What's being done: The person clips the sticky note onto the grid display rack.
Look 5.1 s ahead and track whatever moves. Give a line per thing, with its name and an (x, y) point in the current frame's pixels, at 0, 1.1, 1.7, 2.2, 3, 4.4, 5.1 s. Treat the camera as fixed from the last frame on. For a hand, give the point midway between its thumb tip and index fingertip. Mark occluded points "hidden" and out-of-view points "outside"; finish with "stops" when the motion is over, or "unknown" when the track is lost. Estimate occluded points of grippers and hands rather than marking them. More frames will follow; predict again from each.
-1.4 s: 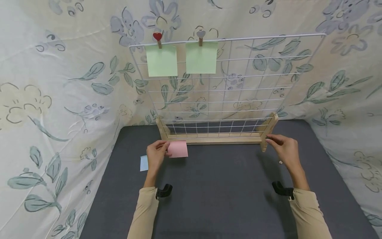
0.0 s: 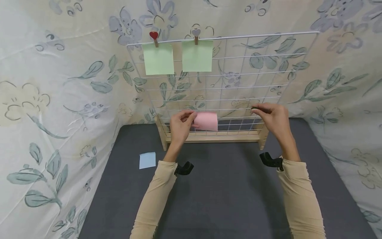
pink sticky note: (206, 121) (221, 100) (232, 85) (237, 63) (238, 56) stops
green heart clothespin: (252, 111) (246, 86) (248, 59) (248, 34) (244, 35) stops
left hand: (198, 112) (212, 90) (223, 74) (227, 51) (227, 40) (222, 62) (207, 98)
right hand: (254, 108) (249, 81) (251, 51) (251, 22) (244, 25) (259, 60) (261, 93)

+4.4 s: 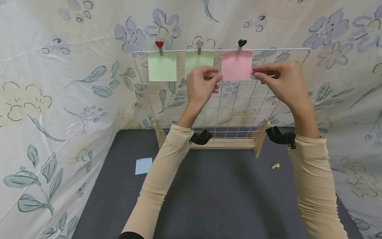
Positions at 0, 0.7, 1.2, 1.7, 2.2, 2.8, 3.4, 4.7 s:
blue sticky note: (144, 166) (144, 166) (144, 166) (144, 166) (144, 166) (146, 163) (149, 164) (163, 153)
yellow heart clothespin: (275, 166) (275, 166) (275, 166) (275, 166) (275, 166) (274, 163) (272, 163) (270, 154)
left hand: (222, 72) (206, 105) (192, 117) (176, 129) (158, 145) (137, 160) (139, 163) (153, 152)
right hand: (257, 71) (258, 102) (259, 117) (267, 131) (274, 147) (281, 164) (279, 163) (273, 154)

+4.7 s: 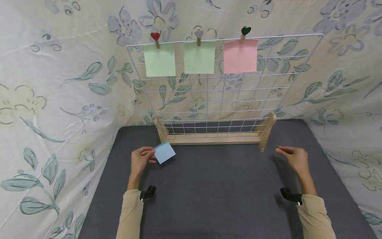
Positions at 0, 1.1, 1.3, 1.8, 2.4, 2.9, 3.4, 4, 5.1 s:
blue sticky note: (164, 153) (182, 146) (186, 142) (201, 133) (211, 123) (231, 116) (251, 107) (276, 91) (293, 56)
yellow heart clothespin: (277, 151) (277, 134) (279, 131) (279, 121) (279, 110) (275, 96) (279, 85) (297, 63) (302, 27)
left hand: (155, 150) (173, 137) (177, 132) (192, 123) (202, 112) (219, 104) (237, 95) (260, 76) (275, 40)
right hand: (279, 149) (279, 130) (281, 127) (282, 118) (282, 105) (279, 91) (281, 79) (298, 56) (303, 17)

